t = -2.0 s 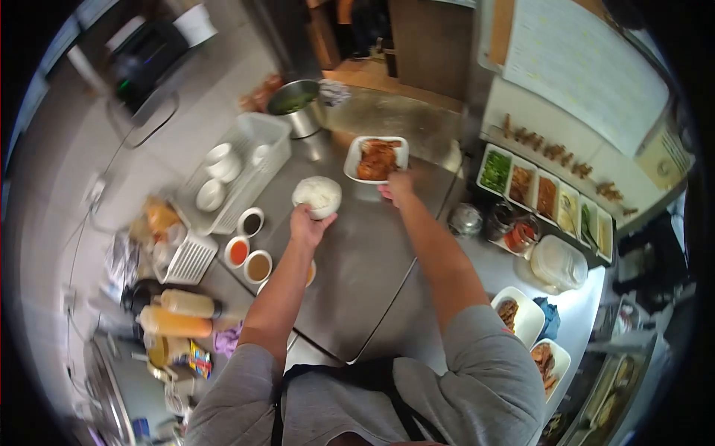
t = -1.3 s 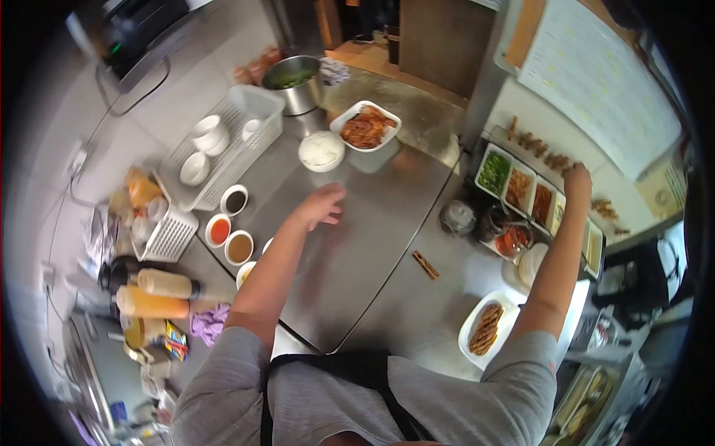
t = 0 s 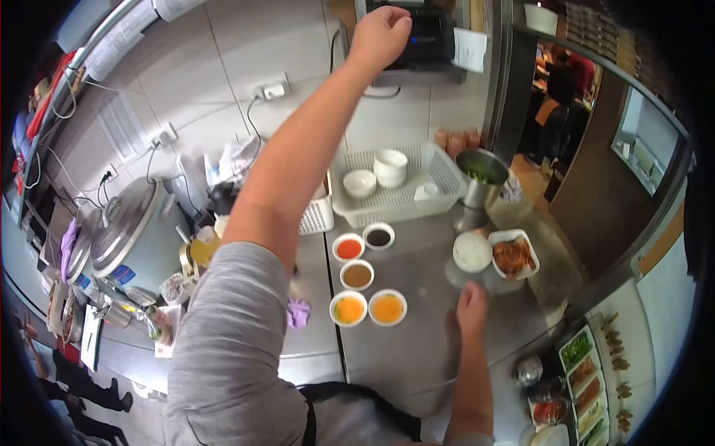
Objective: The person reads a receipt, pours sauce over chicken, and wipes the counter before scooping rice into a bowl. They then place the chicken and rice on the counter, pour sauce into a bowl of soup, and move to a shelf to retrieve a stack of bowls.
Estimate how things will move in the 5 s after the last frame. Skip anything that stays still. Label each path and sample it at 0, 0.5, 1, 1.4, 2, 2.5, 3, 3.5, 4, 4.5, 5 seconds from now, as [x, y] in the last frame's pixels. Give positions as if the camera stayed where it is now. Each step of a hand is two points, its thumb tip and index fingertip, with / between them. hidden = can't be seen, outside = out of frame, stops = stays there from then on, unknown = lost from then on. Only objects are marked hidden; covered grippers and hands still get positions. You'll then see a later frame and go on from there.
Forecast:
short printed order receipt: hidden hidden [316, 174] [254, 315] [233, 342] [234, 342] [258, 275] outside outside outside outside
left hand: [401, 15]/[397, 18] outside [292, 197]/[290, 189] [248, 331]/[247, 320] [233, 355]/[231, 340] [232, 354]/[231, 340] [238, 281]/[246, 270] outside outside outside outside
right hand: [466, 292]/[469, 285] [459, 299]/[459, 296] [380, 289]/[393, 269] [266, 323]/[281, 298] [245, 350]/[240, 348] [262, 352]/[258, 351] [425, 345]/[432, 336] [428, 348]/[438, 340] stops

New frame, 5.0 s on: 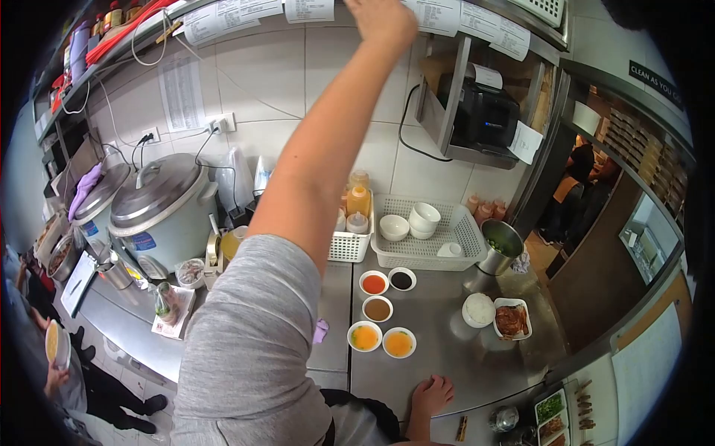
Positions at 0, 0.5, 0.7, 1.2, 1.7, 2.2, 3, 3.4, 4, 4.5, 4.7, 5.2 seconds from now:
long curled printed receipt: [487, 76] [487, 76] [487, 76] [487, 76] [487, 76] [487, 76] [492, 81] [516, 106] [452, 134] [264, 292] [259, 333] [242, 323]
left hand: [406, 3]/outside [382, 13]/outside [347, 3]/outside [337, 3]/outside [279, 12]/[247, 1] [261, 20]/[233, 6] [489, 79]/[478, 75] [492, 108]/[491, 105] [417, 150]/[418, 146] [249, 306]/[252, 296] [242, 343]/[244, 336] [228, 309]/[244, 304]
right hand: [428, 384]/[436, 378] [427, 385]/[436, 379] [427, 384]/[435, 379] [428, 384]/[436, 379] [428, 384]/[435, 379] [428, 384]/[435, 379] [430, 383]/[436, 378] [428, 384]/[436, 378] [426, 385]/[433, 380] [368, 381]/[378, 373] [262, 352]/[275, 338] [260, 339]/[265, 328]

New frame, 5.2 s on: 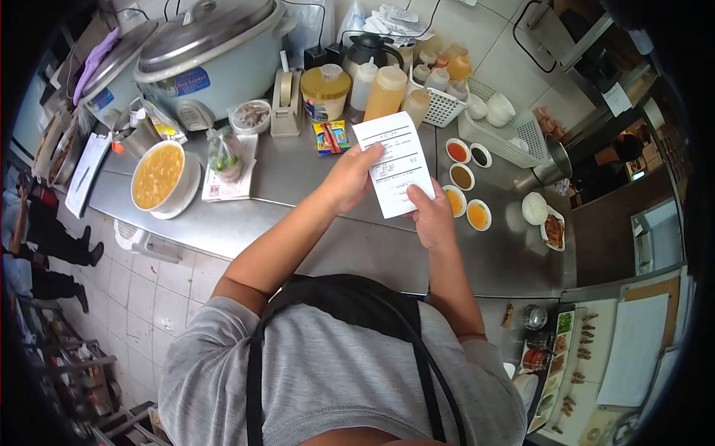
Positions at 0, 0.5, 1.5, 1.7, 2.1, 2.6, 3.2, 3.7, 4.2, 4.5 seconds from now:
long curled printed receipt: [394, 164] [465, 171] [628, 110] [625, 103] [635, 105] [626, 104] [618, 93] stops
left hand: [381, 145]/[394, 142] [457, 151]/[469, 143] [352, 180]/[353, 174] [380, 152]/[381, 146] [572, 91]/[589, 90] [602, 79]/[612, 71] [568, 110]/[587, 97] [432, 172]/[436, 149] [404, 167]/[411, 137] [553, 353]/[551, 355]
right hand: [411, 186]/[409, 174] [464, 200]/[463, 189] [634, 125]/[636, 129] [631, 118]/[633, 121] [636, 119]/[638, 120] [630, 115]/[632, 117] [615, 94]/[624, 100] [586, 49]/[594, 43] [584, 59]/[592, 47] [475, 106]/[479, 98]

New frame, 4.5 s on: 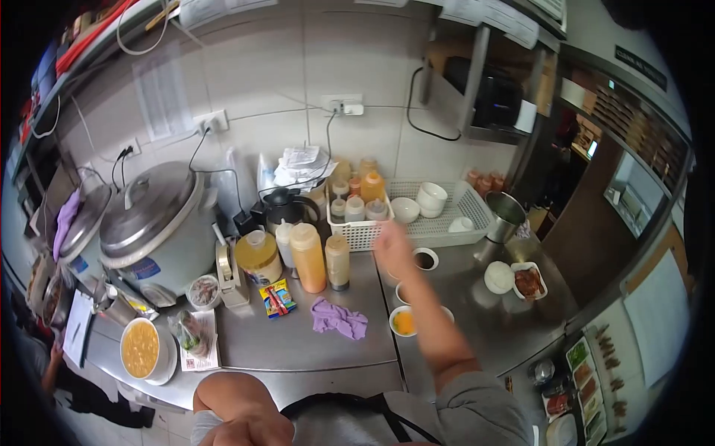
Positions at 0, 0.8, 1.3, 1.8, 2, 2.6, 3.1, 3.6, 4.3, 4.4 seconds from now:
left hand: outside outside outside outside outside [214, 414]/[225, 416] [96, 393]/[101, 388] [84, 399]/[86, 397] [95, 375]/[99, 376] [97, 375]/[100, 375]
right hand: [377, 241]/[378, 230] [340, 350]/[338, 341] [342, 350]/[340, 340] [343, 349]/[341, 340] [343, 348]/[341, 340] [342, 345]/[340, 333] [308, 298]/[316, 287] [260, 237]/[276, 217] [262, 250]/[281, 233] [264, 251]/[286, 235]

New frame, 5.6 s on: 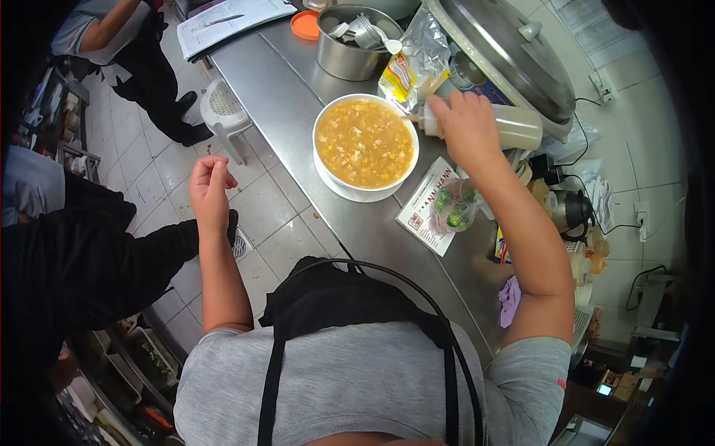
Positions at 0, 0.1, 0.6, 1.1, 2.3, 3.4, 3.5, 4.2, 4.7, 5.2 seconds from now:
translucent white squeeze bottle: [486, 125] [488, 138] [550, 210] [552, 238] stops
large white bowl of yellow soup: [364, 143] [364, 143] [364, 143] [364, 143] [371, 145] [346, 137] [345, 136] [335, 131] [350, 138] [357, 142]
purple cleaning cloth: [509, 300] [509, 300] [509, 300] [509, 300] [509, 300] [509, 300] [509, 300] [504, 300] [384, 200] [398, 183]
left hand: [220, 161]/[224, 162] [223, 155]/[227, 156] [263, 137]/[265, 138] [303, 106]/[305, 106] [327, 116]/[341, 125] [319, 100]/[325, 113] [318, 100]/[324, 114] [311, 96]/[315, 109] [326, 95]/[330, 109] [326, 95]/[333, 108]
right hand: [448, 120]/[440, 111] [450, 134]/[441, 123] [552, 210]/[577, 203] [552, 236]/[570, 251] [424, 154]/[414, 150] [412, 229]/[410, 211] [409, 240]/[408, 227] [498, 299]/[503, 292] [406, 196]/[403, 184] [403, 142]/[399, 140]

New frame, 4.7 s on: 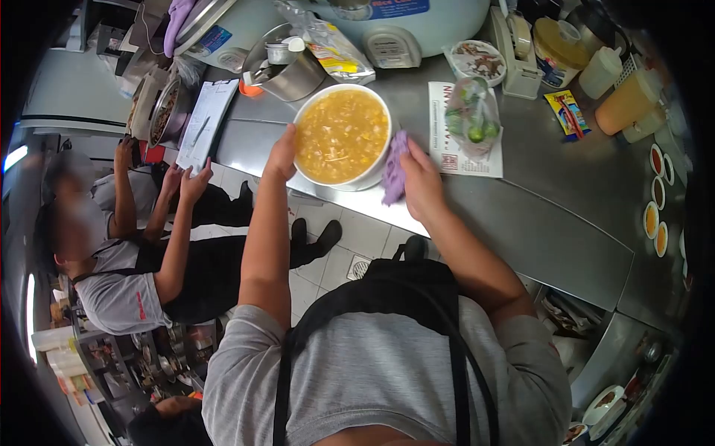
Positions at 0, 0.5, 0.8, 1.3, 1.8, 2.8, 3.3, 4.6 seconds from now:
large white bowl of yellow soup: [342, 136] [351, 134] [352, 132] [347, 139] [349, 124] [346, 122] [346, 118] [328, 137]
purple cleaning cloth: [394, 167] [411, 137] [392, 183] [384, 203] [364, 201] [361, 208] [352, 191] [347, 203]
left hand: [291, 125]/[309, 129] [292, 125]/[310, 126] [293, 125]/[311, 128] [295, 153]/[312, 147] [321, 164]/[329, 164] [348, 178]/[352, 183] [306, 117]/[317, 105] [333, 192]/[338, 189]
right hand: [407, 149]/[402, 139] [380, 101]/[380, 102] [386, 179]/[396, 156] [380, 191]/[390, 163] [358, 198]/[363, 176] [362, 186]/[371, 180] [362, 178]/[365, 161] [352, 195]/[350, 183]

